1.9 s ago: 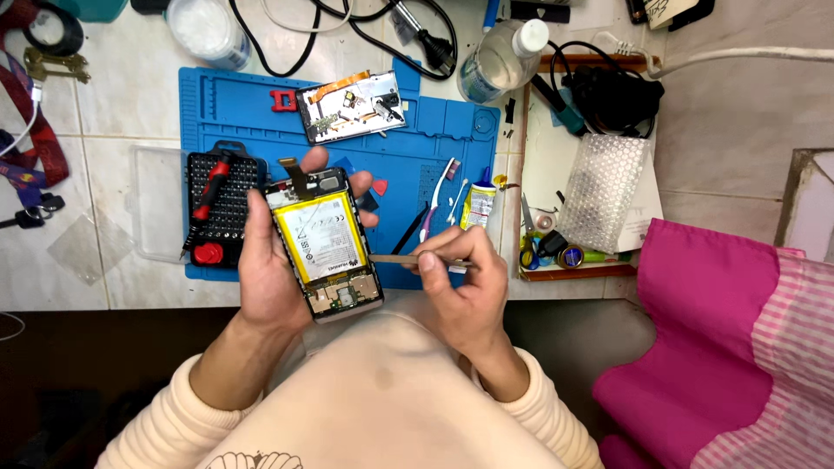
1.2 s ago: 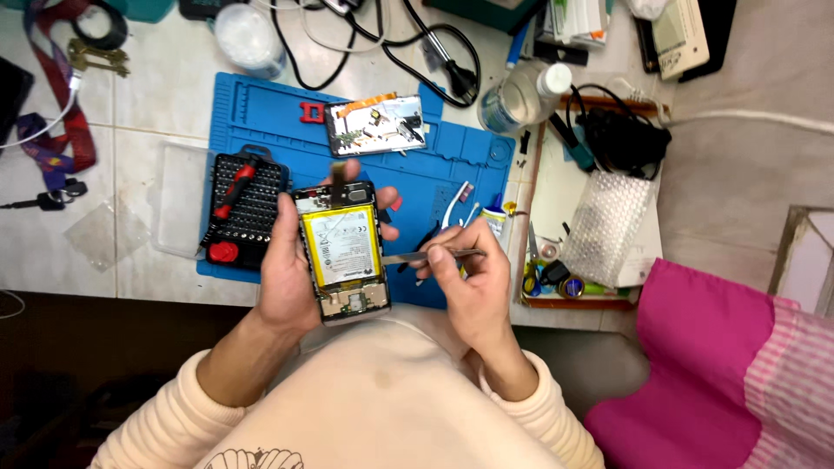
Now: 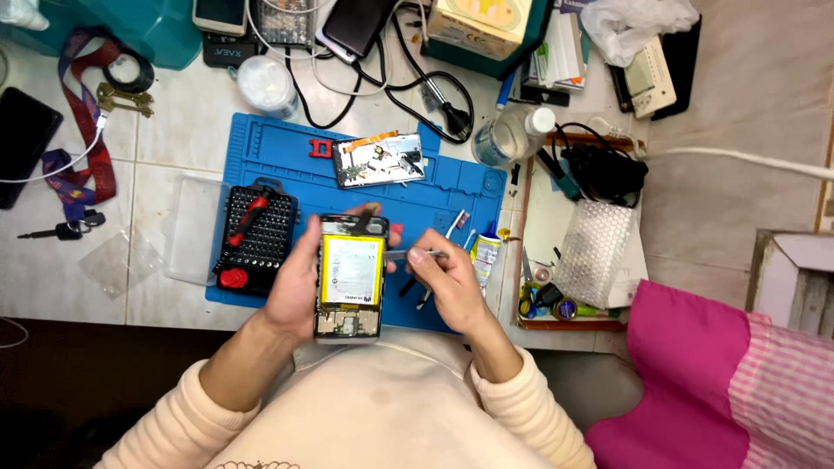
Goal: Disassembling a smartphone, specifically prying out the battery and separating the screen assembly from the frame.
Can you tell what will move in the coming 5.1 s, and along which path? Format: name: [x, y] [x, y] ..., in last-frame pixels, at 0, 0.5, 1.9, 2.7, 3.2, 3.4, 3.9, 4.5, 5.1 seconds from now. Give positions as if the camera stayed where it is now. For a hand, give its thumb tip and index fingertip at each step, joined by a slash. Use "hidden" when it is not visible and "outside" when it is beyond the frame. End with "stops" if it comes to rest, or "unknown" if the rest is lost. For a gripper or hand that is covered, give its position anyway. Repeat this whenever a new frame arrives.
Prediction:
opened smartphone with yellow-edged battery: [351, 276] [360, 276] [364, 291] [365, 277] [368, 280] [367, 278] [361, 261] [363, 259] [369, 263]
thin metal pry tool: [416, 254] [416, 258] [424, 259] [420, 238] [422, 242] [417, 238] [424, 238] [426, 247] [414, 253]
left hand: [319, 213]/[380, 202] [336, 223]/[393, 214] [351, 245]/[408, 239] [345, 225]/[407, 224] [351, 229]/[415, 228] [351, 224]/[413, 223] [329, 202]/[388, 198] [326, 198]/[388, 190] [337, 202]/[398, 195]
right hand: [412, 249]/[406, 268] [402, 251]/[403, 277] [417, 259]/[423, 269] [423, 227]/[415, 236] [426, 234]/[419, 241] [418, 232]/[412, 236] [443, 229]/[436, 244] [443, 239]/[435, 258] [426, 246]/[417, 265]

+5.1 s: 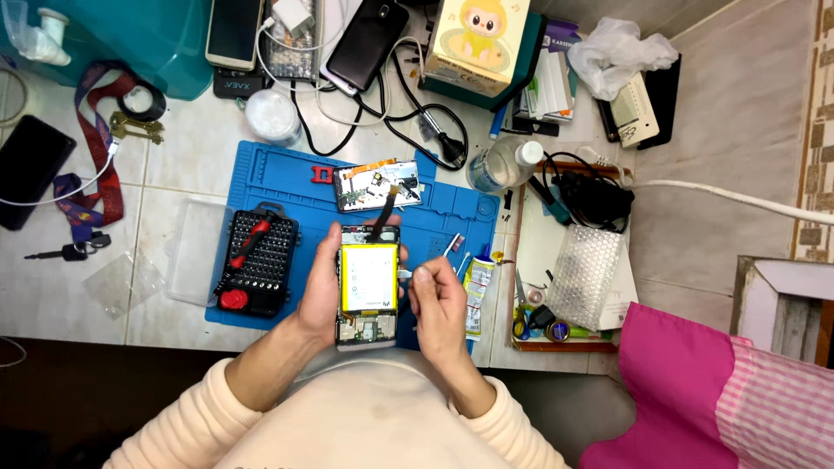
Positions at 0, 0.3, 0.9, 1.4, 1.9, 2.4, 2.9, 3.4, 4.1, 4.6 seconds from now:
opened smartphone with yellow-edged battery: [369, 285] [372, 294] [369, 289] [369, 291] [364, 280] [361, 258] [374, 267] [385, 261] [375, 275] [366, 281]
thin metal pry tool: [412, 275] [414, 279] [406, 295] [403, 301] [404, 299] [398, 290] [405, 281] [422, 276] [415, 295] [407, 307]
left hand: [340, 227]/[397, 220] [346, 233]/[406, 231] [340, 228]/[401, 222] [345, 231]/[402, 230] [313, 227]/[368, 220] [306, 218]/[338, 201] [321, 221]/[342, 218] [328, 228]/[356, 222] [315, 243]/[352, 226] [310, 253]/[356, 243]
right hand: [424, 268]/[415, 287] [425, 271]/[412, 293] [412, 292]/[406, 318] [409, 296]/[409, 322] [413, 292]/[407, 318] [397, 295]/[410, 316] [414, 277]/[426, 305] [436, 268]/[444, 300] [427, 292]/[439, 314] [398, 320]/[420, 317]

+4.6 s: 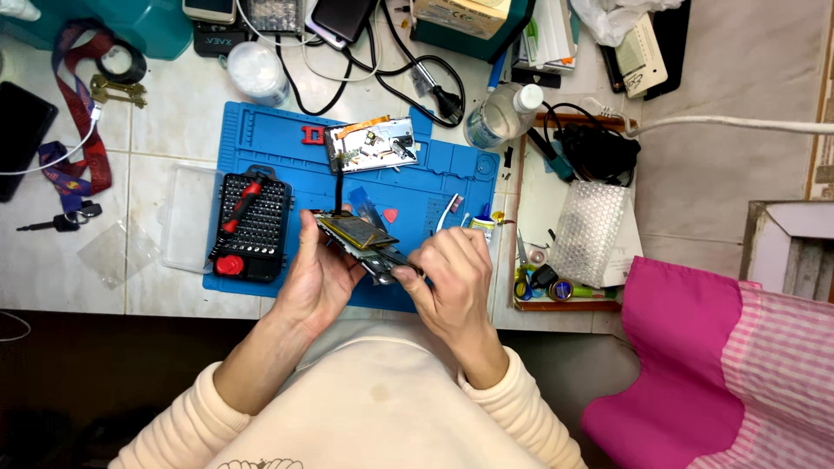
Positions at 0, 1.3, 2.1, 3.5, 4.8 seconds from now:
opened smartphone with yellow-edged battery: [362, 242] [338, 225] [354, 238] [338, 226] [329, 227]
thin metal pry tool: [401, 261] [505, 254] [424, 277] hidden hidden
left hand: [303, 213]/[351, 205] [269, 209]/[318, 196] [286, 209]/[350, 199] [142, 252]/[250, 224] [173, 266]/[254, 210]
right hand: [391, 272]/[416, 272] [504, 246]/[507, 243] [406, 268]/[394, 284] [360, 267]/[349, 278] [346, 300]/[344, 295]

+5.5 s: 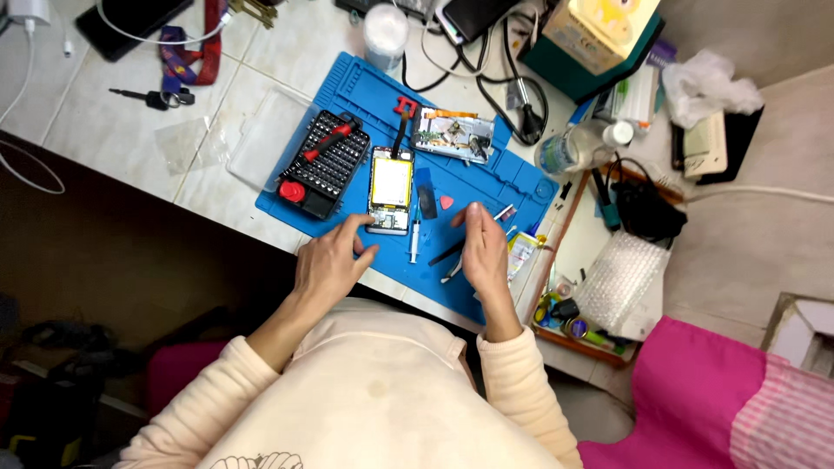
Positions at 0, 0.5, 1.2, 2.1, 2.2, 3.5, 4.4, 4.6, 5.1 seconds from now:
thin metal pry tool: hidden [446, 223] [416, 223] [418, 219] [418, 214] [417, 177] [421, 167] [419, 188] [410, 212]
left hand: [374, 252]/[372, 223] [376, 260]/[379, 238] [385, 266]/[395, 234] [388, 265]/[397, 233] [387, 266]/[397, 234] [386, 260]/[396, 231] [384, 258]/[398, 229] [380, 260]/[373, 242] [387, 252]/[356, 231]
right hand: [476, 205]/[453, 224] [454, 221]/[460, 223] [420, 232]/[432, 231] [428, 215]/[427, 235] [431, 211]/[427, 231] [416, 183]/[423, 189] [415, 167]/[422, 166] [420, 188]/[423, 190] [408, 218]/[408, 217]

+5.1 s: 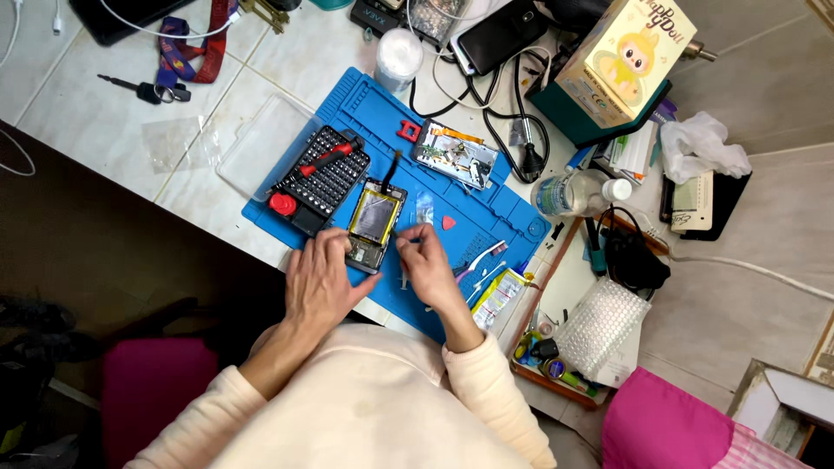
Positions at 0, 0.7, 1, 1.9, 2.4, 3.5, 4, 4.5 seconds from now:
opened smartphone with yellow-edged battery: [374, 225] [365, 223] [356, 224] [367, 253] [373, 252] [381, 245] stops
thin metal pry tool: [403, 237] [409, 219] [422, 209] [430, 255] [430, 258] [432, 252] [424, 252] [425, 258]
left hand: [375, 276]/[346, 253] [353, 276]/[338, 254] [335, 261]/[329, 253] [332, 250]/[336, 250] [336, 249]/[340, 249] [339, 240]/[345, 241] [340, 239]/[346, 239] [344, 236]/[351, 238]
right hand: [400, 243]/[400, 241] [418, 226]/[420, 228] [425, 215]/[429, 211] [429, 264]/[424, 258] [433, 261]/[428, 255] [431, 256]/[439, 258] [418, 250]/[431, 259] [423, 257]/[421, 260]

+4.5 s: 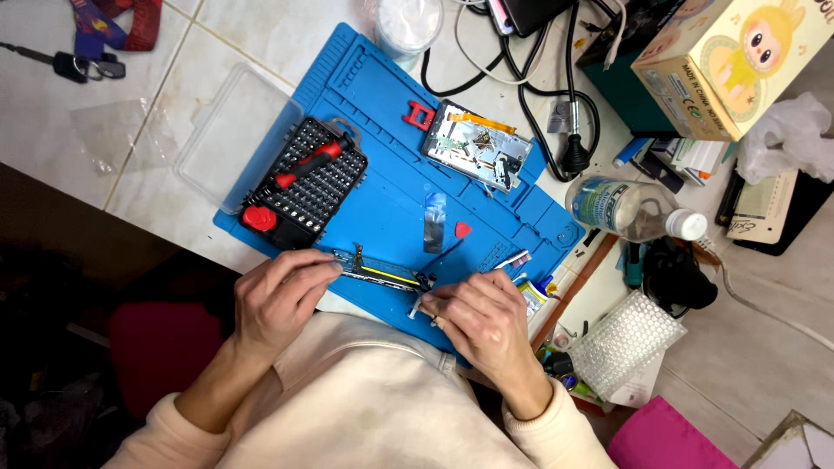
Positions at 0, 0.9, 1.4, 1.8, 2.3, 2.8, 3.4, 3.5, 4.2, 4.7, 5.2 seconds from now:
thin metal pry tool: [429, 309] [434, 309] [417, 293] [417, 289] [439, 298] [435, 291] [435, 285] [437, 281] [435, 293] [433, 295] [419, 292]
left hand: [330, 270]/[339, 272] [334, 269]/[352, 270] [338, 270]/[356, 269] [341, 264]/[358, 267] [338, 259]/[357, 265] [345, 262]/[359, 269] [343, 271]/[362, 268] [342, 271]/[361, 269] [342, 271]/[361, 270] [347, 262]/[362, 268] [344, 264]/[361, 270]
right hand: [426, 314]/[424, 307] [429, 306]/[431, 305] [417, 296]/[431, 300] [412, 295]/[427, 302] [435, 299]/[457, 316] [435, 291]/[456, 307] [432, 290]/[454, 301] [434, 281]/[456, 295] [431, 299]/[429, 291] [430, 299]/[443, 309] [416, 292]/[434, 311]

